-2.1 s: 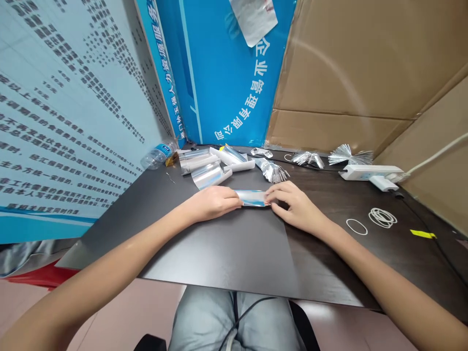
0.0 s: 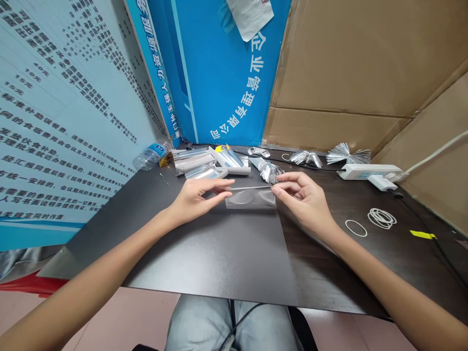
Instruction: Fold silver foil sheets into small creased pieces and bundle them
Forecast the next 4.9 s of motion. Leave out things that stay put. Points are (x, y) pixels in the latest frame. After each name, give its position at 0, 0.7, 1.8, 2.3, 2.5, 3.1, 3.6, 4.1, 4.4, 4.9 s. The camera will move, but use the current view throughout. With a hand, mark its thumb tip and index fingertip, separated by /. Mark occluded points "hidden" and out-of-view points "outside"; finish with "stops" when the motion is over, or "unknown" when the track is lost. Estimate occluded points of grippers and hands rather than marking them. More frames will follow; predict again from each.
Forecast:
silver foil sheet: (252, 198) (252, 195) (250, 202) (247, 203) (245, 216) (245, 220) (245, 219) (240, 219) (236, 218) (245, 214)
left hand: (230, 195)/(236, 185) (228, 192)/(233, 188) (231, 194)/(234, 187) (223, 214)/(230, 215) (221, 227)/(228, 232) (268, 331)/(254, 229) (274, 322)/(253, 229) (277, 316)/(251, 231) (278, 313)/(245, 235) (276, 311)/(245, 240)
right hand: (274, 188)/(277, 180) (274, 187)/(278, 181) (272, 192)/(269, 191) (276, 210)/(267, 212) (276, 228)/(263, 231) (283, 244)/(262, 238) (278, 243)/(264, 239) (256, 227)/(244, 221) (237, 231)/(230, 235) (227, 248)/(204, 231)

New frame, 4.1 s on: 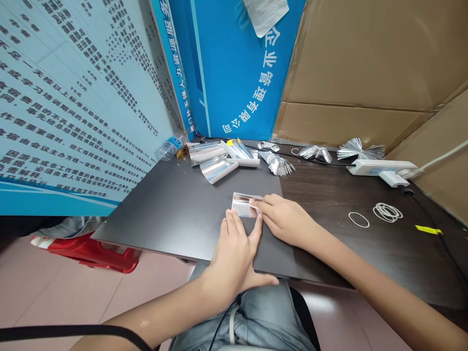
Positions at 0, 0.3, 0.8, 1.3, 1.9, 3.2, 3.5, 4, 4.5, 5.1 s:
silver foil sheet: (247, 205) (244, 203) (252, 200) (251, 206) (275, 197) (276, 188) (276, 190) (277, 194) (273, 189) (273, 187)
left hand: (276, 285)/(257, 215) (277, 283)/(252, 220) (276, 282)/(251, 224) (276, 282)/(257, 216) (269, 226)/(280, 182) (271, 171)/(269, 167) (271, 171)/(269, 168) (272, 172)/(271, 171) (269, 169)/(268, 171) (265, 166)/(264, 167)
right hand: (261, 212)/(251, 207) (245, 213)/(239, 217) (236, 224)/(217, 211) (257, 196)/(253, 186) (270, 183)/(267, 184) (271, 171)/(273, 171) (271, 172)/(273, 172) (271, 173)/(273, 174) (278, 168)/(275, 166) (287, 161)/(284, 161)

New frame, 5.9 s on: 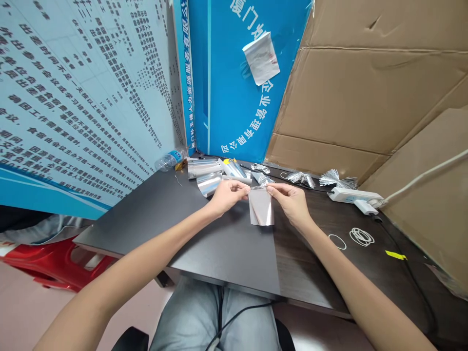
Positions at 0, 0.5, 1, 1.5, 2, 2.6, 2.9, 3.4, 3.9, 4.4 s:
silver foil sheet: (261, 206) (259, 217) (259, 220) (258, 219) (255, 218) (257, 217) stops
left hand: (253, 190)/(250, 193) (249, 204)/(248, 202) (236, 209)/(251, 215) (230, 211)/(248, 209) (234, 213)/(248, 216) (241, 220)/(247, 222) (244, 222)/(250, 224) (248, 241)/(260, 230) (248, 241)/(260, 231) (247, 243)/(261, 236)
right hand: (268, 188)/(266, 185) (262, 200)/(258, 198) (261, 203)/(255, 202) (257, 215)/(248, 217) (259, 234)/(247, 223) (258, 260)/(249, 219) (264, 247)/(259, 226) (277, 248)/(268, 237) (277, 240)/(272, 233) (277, 240)/(271, 233)

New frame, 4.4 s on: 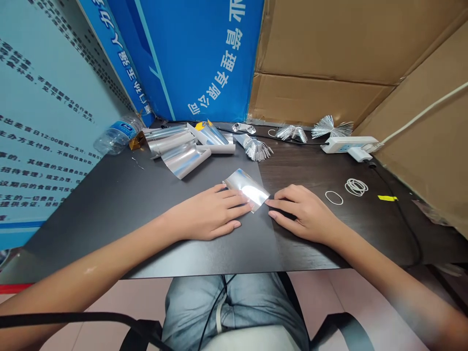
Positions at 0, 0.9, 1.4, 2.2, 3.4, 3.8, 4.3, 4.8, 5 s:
silver foil sheet: (246, 189) (247, 190) (247, 190) (246, 190) (245, 190) (252, 198) (239, 185) (245, 192) (249, 193)
left hand: (240, 226)/(255, 212) (241, 226)/(254, 214) (241, 226)/(255, 217) (240, 225)/(256, 218) (232, 224)/(249, 216) (277, 184)/(271, 188) (282, 176)/(279, 152) (278, 171)/(271, 148) (272, 167)/(264, 144)
right hand: (273, 213)/(266, 206) (273, 212)/(264, 206) (275, 211)/(267, 207) (281, 204)/(267, 200) (255, 208)/(264, 198) stops

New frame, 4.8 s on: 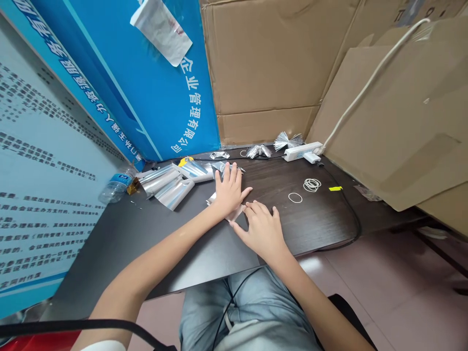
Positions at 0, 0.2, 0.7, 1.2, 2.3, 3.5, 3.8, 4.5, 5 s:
silver foil sheet: (227, 209) (230, 210) (228, 207) (224, 208) (234, 208) (229, 213) (229, 212) (227, 232) (233, 256)
left hand: (250, 186)/(241, 169) (244, 184)/(235, 167) (231, 178)/(223, 161) (224, 177)/(219, 161) (241, 235)/(235, 213) (244, 275)/(235, 221) (237, 279)/(232, 225) (230, 283)/(221, 249) (230, 244)/(226, 229)
right hand: (234, 221)/(241, 209) (234, 221)/(241, 209) (236, 221)/(241, 210) (226, 209)/(236, 208) (236, 207)/(235, 187) (241, 217)/(237, 204) (241, 216)/(236, 203) (241, 239)/(235, 225) (249, 269)/(239, 262)

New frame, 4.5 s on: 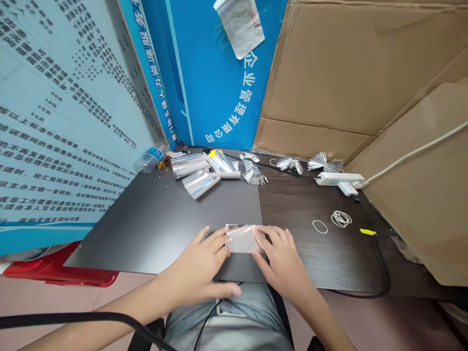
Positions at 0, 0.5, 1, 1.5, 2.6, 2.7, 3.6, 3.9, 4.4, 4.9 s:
silver foil sheet: (244, 238) (245, 264) (248, 206) (239, 202) (244, 201) (243, 203) (247, 207) stops
left hand: (241, 291)/(234, 252) (245, 250)/(242, 234) (259, 183)/(259, 202) (239, 189)/(242, 191) (243, 192)/(243, 190) (243, 192)/(242, 192) (245, 196)/(244, 197) (244, 196)/(243, 195) (245, 196)/(244, 197) (242, 192)/(241, 195)
right hand: (256, 250)/(252, 233) (257, 282)/(249, 271) (279, 202)/(260, 201) (259, 187)/(253, 177) (245, 195)/(245, 196) (245, 195)/(244, 196) (247, 195)/(248, 196) (247, 195)/(248, 197) (247, 196)/(249, 198) (252, 193)/(250, 189)

